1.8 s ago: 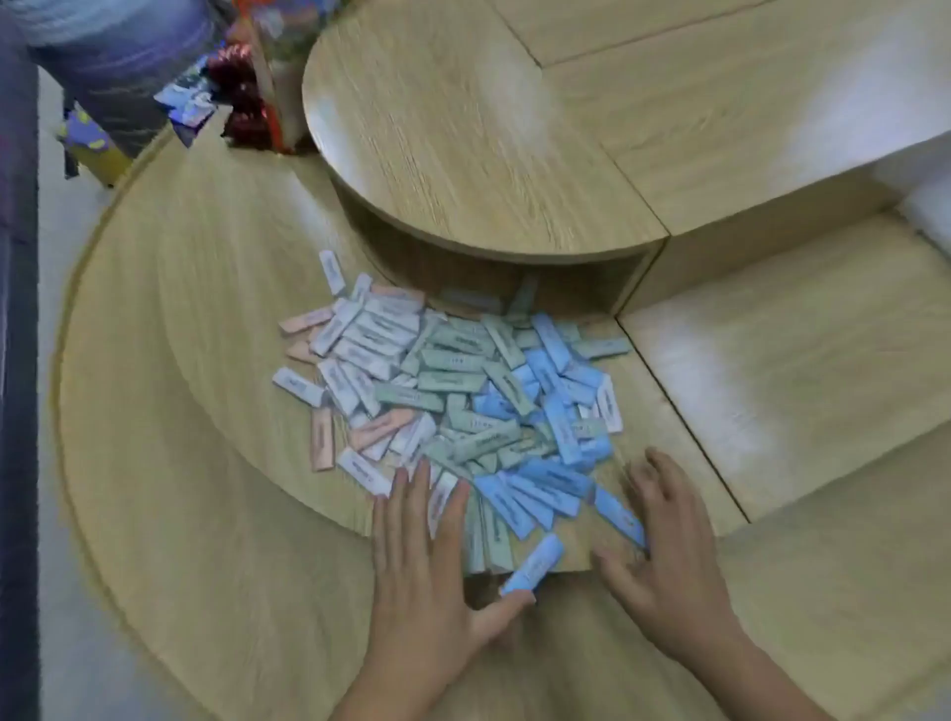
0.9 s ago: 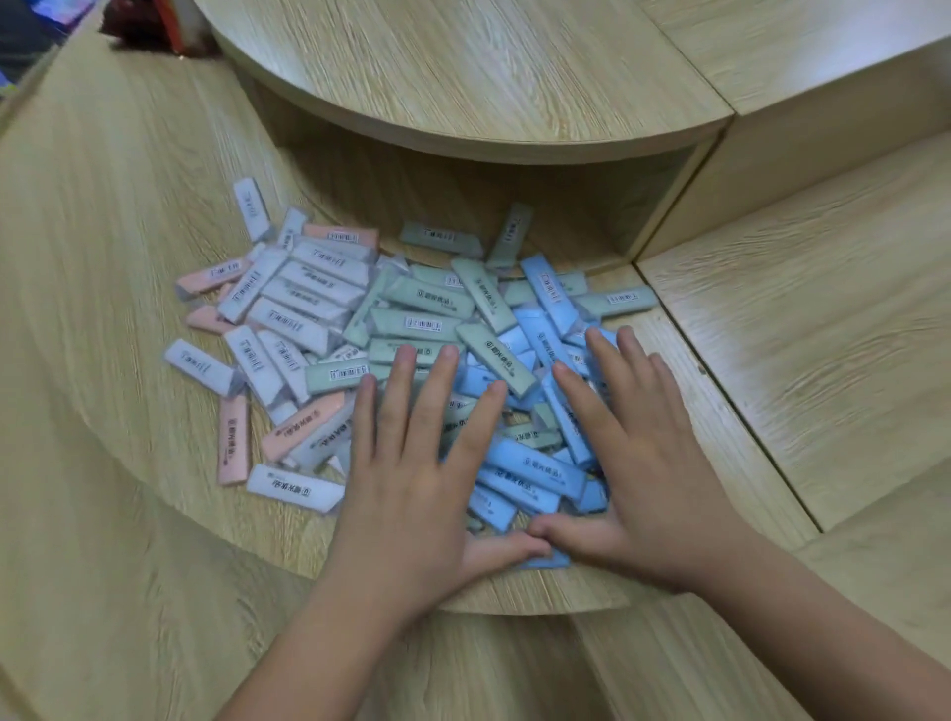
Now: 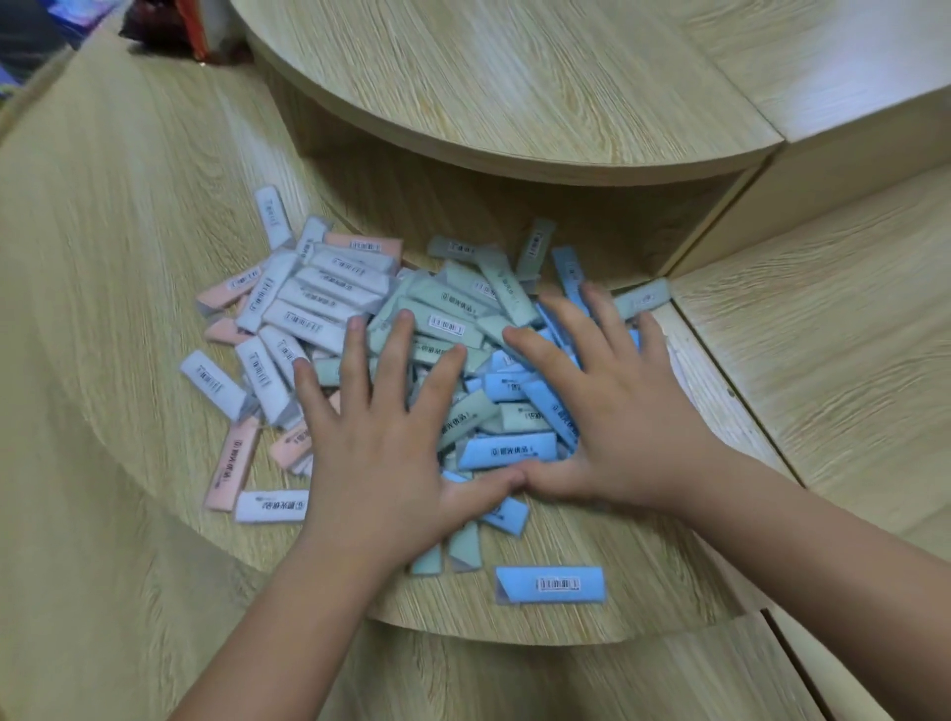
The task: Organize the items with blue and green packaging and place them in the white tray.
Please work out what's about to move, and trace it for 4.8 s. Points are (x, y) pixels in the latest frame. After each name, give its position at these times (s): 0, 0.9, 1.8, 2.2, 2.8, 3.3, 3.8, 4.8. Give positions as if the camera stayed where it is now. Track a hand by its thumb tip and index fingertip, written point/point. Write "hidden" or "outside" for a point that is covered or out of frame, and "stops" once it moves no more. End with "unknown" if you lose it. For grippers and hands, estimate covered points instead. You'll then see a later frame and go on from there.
bunch of blue and green erasers: (498, 401) (486, 360) (500, 340) (515, 315) (673, 298) outside outside outside
left hand: (522, 465)/(450, 356) (499, 416)/(460, 328) (470, 370)/(486, 298) (466, 346)/(480, 279) (575, 354)/(613, 260) outside outside outside
right hand: (503, 467)/(510, 332) (502, 421)/(510, 320) (512, 385)/(504, 286) (519, 353)/(518, 273) (654, 359)/(669, 262) outside outside outside

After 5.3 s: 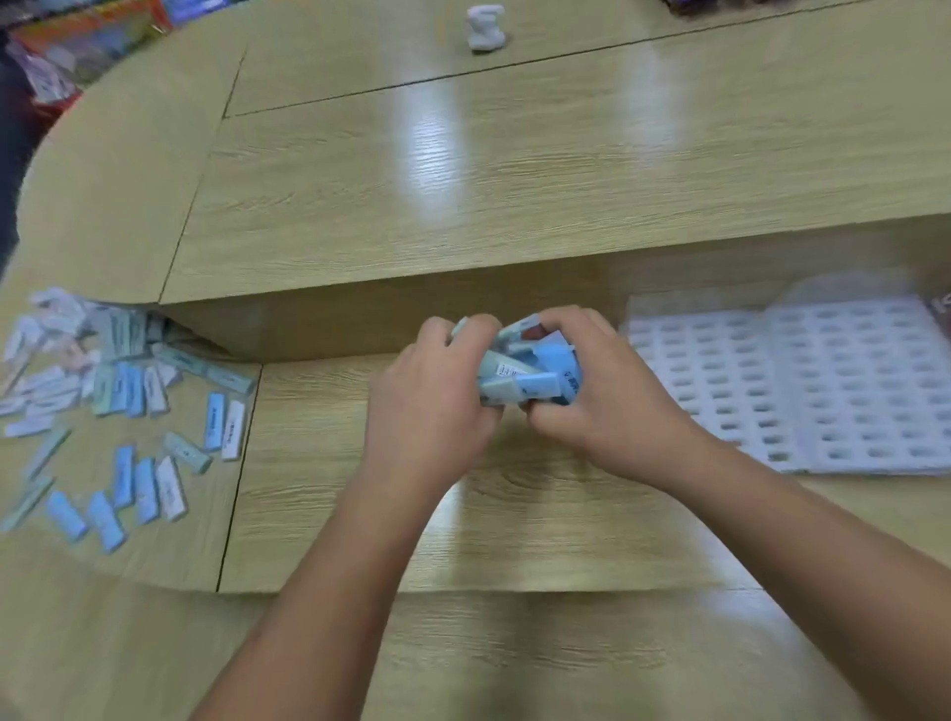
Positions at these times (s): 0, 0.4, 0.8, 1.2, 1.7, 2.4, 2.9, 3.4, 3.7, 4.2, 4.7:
bunch of blue and green erasers: (525, 364) (503, 381) (513, 382) (511, 386) (515, 391) hidden hidden hidden hidden hidden hidden
blue eraser: hidden hidden hidden hidden (551, 397) (756, 299) outside (947, 286) outside (931, 298) hidden
green eraser: hidden hidden hidden hidden hidden hidden (873, 300) (840, 299) (838, 299) (835, 298) hidden
left hand: (493, 389)/(493, 333) (481, 403)/(476, 351) (517, 413)/(491, 327) (531, 439)/(476, 336) (480, 396)/(470, 373) (559, 306)/(558, 326) (880, 293)/(859, 282) (807, 304)/(828, 280) (787, 308)/(823, 279) (803, 292)/(809, 299) (806, 311)/(813, 279)
right hand: (525, 403)/(522, 334) (518, 412)/(503, 353) (520, 407)/(541, 339) (528, 442)/(545, 355) (537, 405)/(549, 376) (759, 297)/(729, 281) outside outside outside outside/(939, 289) (931, 285)/(927, 267)

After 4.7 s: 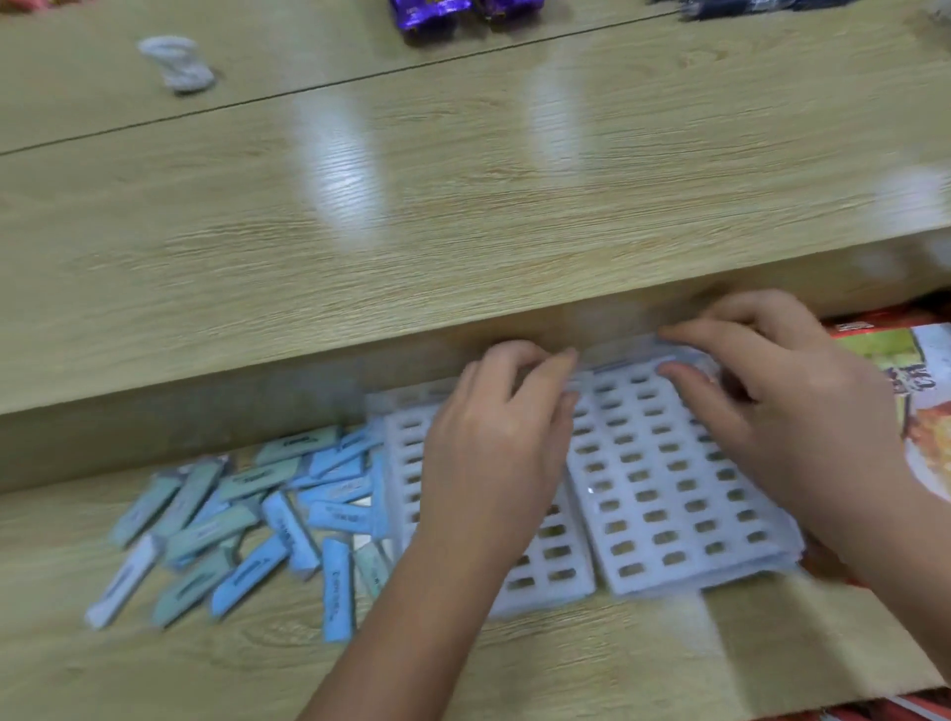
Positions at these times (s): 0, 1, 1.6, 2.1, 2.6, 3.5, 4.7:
blue eraser: (342, 517) (283, 504) (552, 424) (721, 363) (714, 361) (703, 368) (702, 370)
blue eraser: (250, 575) (215, 540) (387, 431) (618, 405) (593, 389) (671, 397) (696, 389)
left hand: (554, 397)/(559, 357) (212, 549)/(198, 550) (368, 439)/(387, 424) (612, 408)/(627, 382) (586, 377)/(596, 348) (683, 385)/(683, 355) (678, 406)/(688, 372)
right hand: (674, 361)/(675, 335) (253, 510)/(279, 505) (548, 430)/(540, 390) (764, 355)/(740, 324) (746, 359)/(736, 338) (743, 359)/(728, 348) (737, 388)/(727, 327)

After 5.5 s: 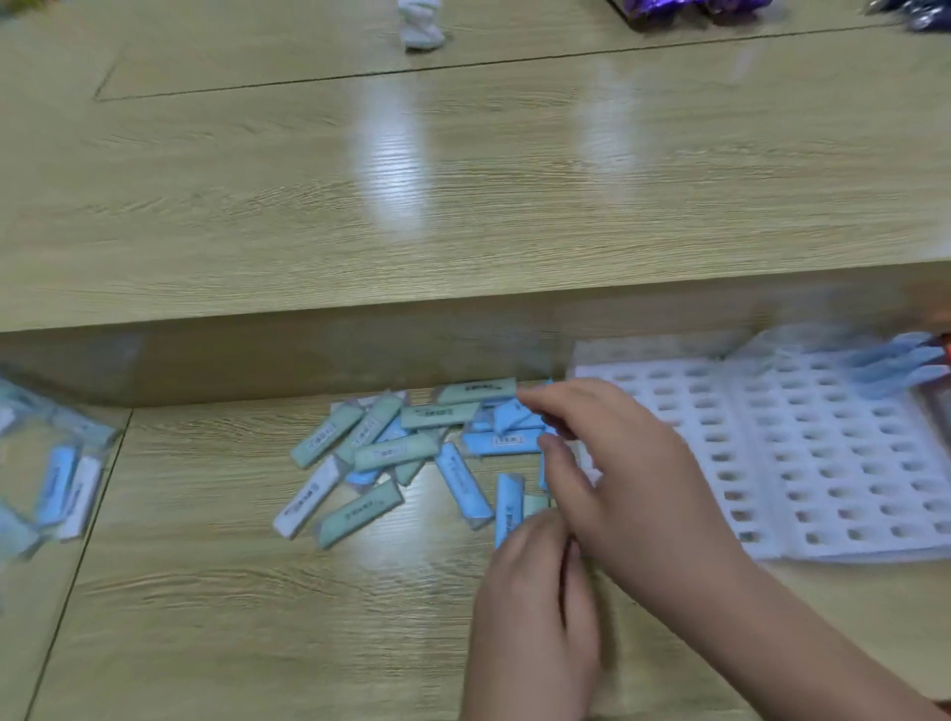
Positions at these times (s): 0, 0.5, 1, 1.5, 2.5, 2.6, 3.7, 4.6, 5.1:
blue eraser: hidden hidden (483, 451) (490, 420) outside outside hidden hidden hidden
green eraser: hidden hidden (390, 454) (392, 431) (892, 366) (890, 370) (791, 359) (806, 371) (806, 371)
blue eraser: (502, 442) (502, 442) (502, 442) (502, 442) (502, 442) (502, 442) (502, 442) (502, 442) (450, 494)
blue eraser: (464, 483) (464, 483) (464, 483) (464, 483) (464, 483) (464, 483) (464, 483) (464, 483) (402, 529)
left hand: (567, 549)/(588, 520) (412, 473)/(377, 415) (363, 492)/(368, 460) (383, 446)/(386, 434) (904, 370)/(895, 382) (889, 379)/(917, 379) (776, 364)/(756, 352) (733, 408)/(757, 364) (398, 537)/(381, 517)
right hand: (551, 446)/(520, 398) (460, 457)/(490, 401) (494, 474)/(497, 418) (486, 436)/(486, 427) outside outside (922, 369)/(903, 337) (844, 383)/(811, 331) (459, 480)/(442, 453)

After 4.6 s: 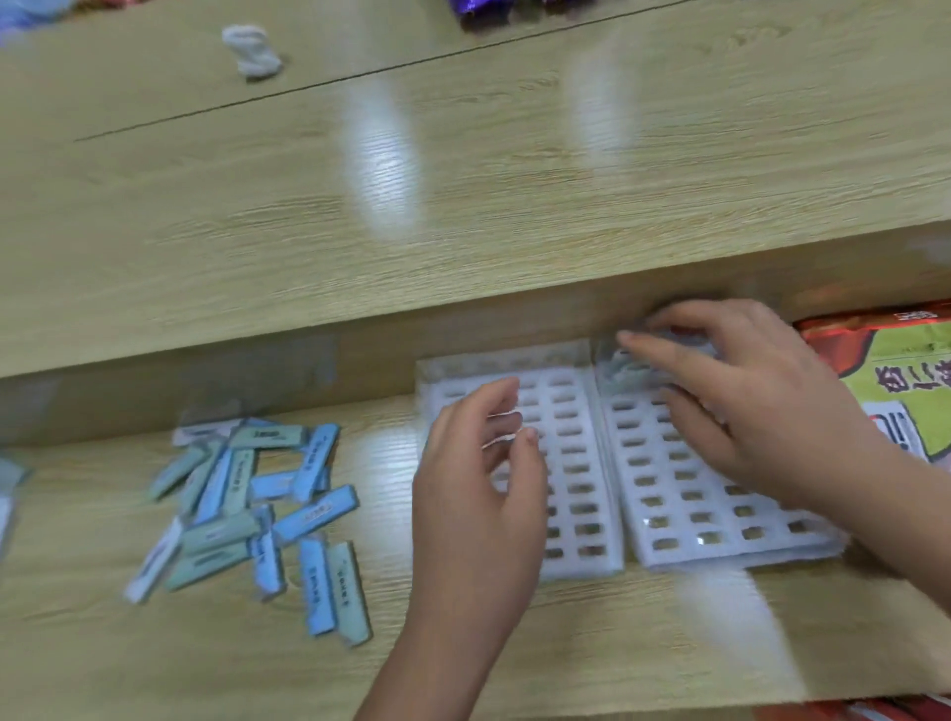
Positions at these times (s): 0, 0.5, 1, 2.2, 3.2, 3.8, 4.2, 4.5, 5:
blue eraser: (314, 514) (311, 516) (335, 495) (784, 405) hidden hidden hidden hidden hidden
blue eraser: (264, 553) (266, 552) (254, 535) (770, 412) hidden hidden hidden hidden hidden
blue eraser: (314, 461) (314, 461) (314, 461) (314, 461) (314, 461) (298, 463) (289, 443) (435, 410) (784, 382)
blue eraser: (282, 485) (282, 485) (282, 485) (282, 485) (282, 485) (271, 472) (252, 465) (267, 447) (714, 427)
left hand: (525, 424)/(531, 381) (251, 561)/(236, 543) (242, 553)/(237, 515) (749, 409)/(771, 402) (527, 437)/(530, 399) (266, 490)/(262, 459) (251, 474)/(233, 471) (259, 445)/(226, 397) (700, 431)/(705, 422)
right hand: (671, 383)/(637, 332) (284, 508)/(276, 481) (298, 501)/(286, 487) (826, 398)/(804, 379) (650, 410)/(619, 384) (284, 455)/(272, 439) (264, 459)/(267, 442) (413, 374)/(410, 342) (820, 380)/(825, 348)

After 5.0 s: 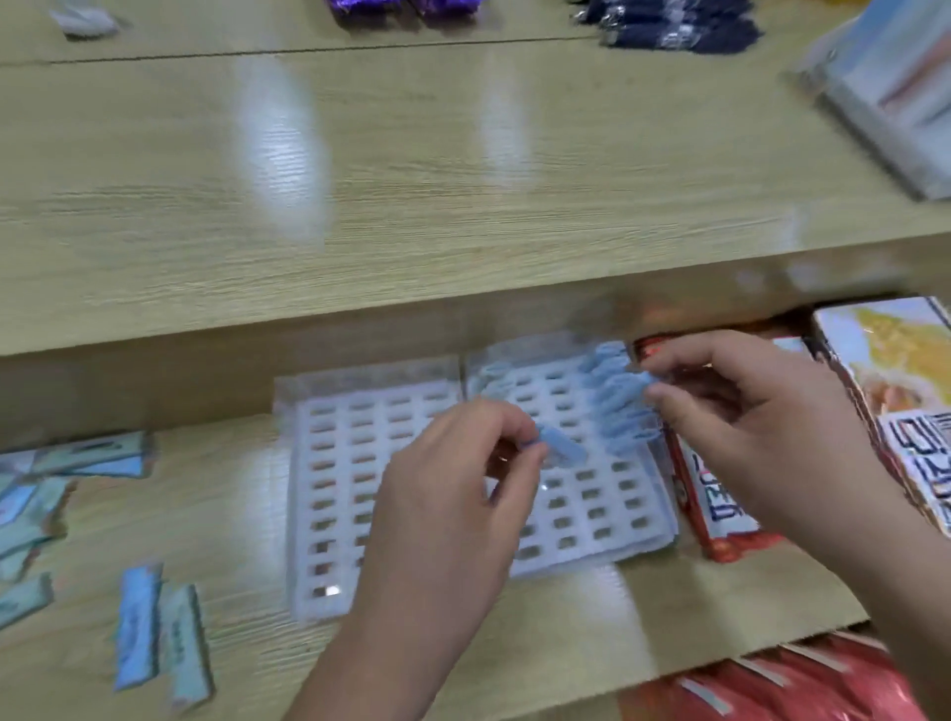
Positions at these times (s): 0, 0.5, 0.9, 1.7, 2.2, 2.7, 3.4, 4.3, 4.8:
blue eraser: (624, 395) (658, 439) (648, 458) hidden hidden hidden hidden (644, 461) (644, 461)
blue eraser: (556, 443) (641, 460) (657, 474) hidden hidden hidden hidden hidden (647, 481)
blue eraser: (137, 626) (137, 626) (137, 626) (136, 620) (149, 555) (352, 457) (460, 415) (668, 475) (648, 502)
green eraser: (184, 644) (184, 644) (184, 644) (184, 644) (162, 579) (529, 441) (509, 402) (500, 410) (500, 410)
left hand: (544, 447)/(545, 439) (638, 468)/(640, 470) (640, 492)/(642, 485) (115, 623)/(90, 599) (97, 586)/(84, 574) (342, 466)/(332, 443) (465, 425)/(479, 387) (553, 519)/(537, 482) (543, 555)/(527, 519)
right hand: (649, 395)/(649, 367) (683, 436)/(678, 427) (670, 461)/(662, 449) (124, 657)/(114, 587) (132, 583)/(122, 557) (535, 457)/(523, 410) (526, 411)/(511, 382) (695, 471)/(690, 452) (664, 516)/(660, 493)

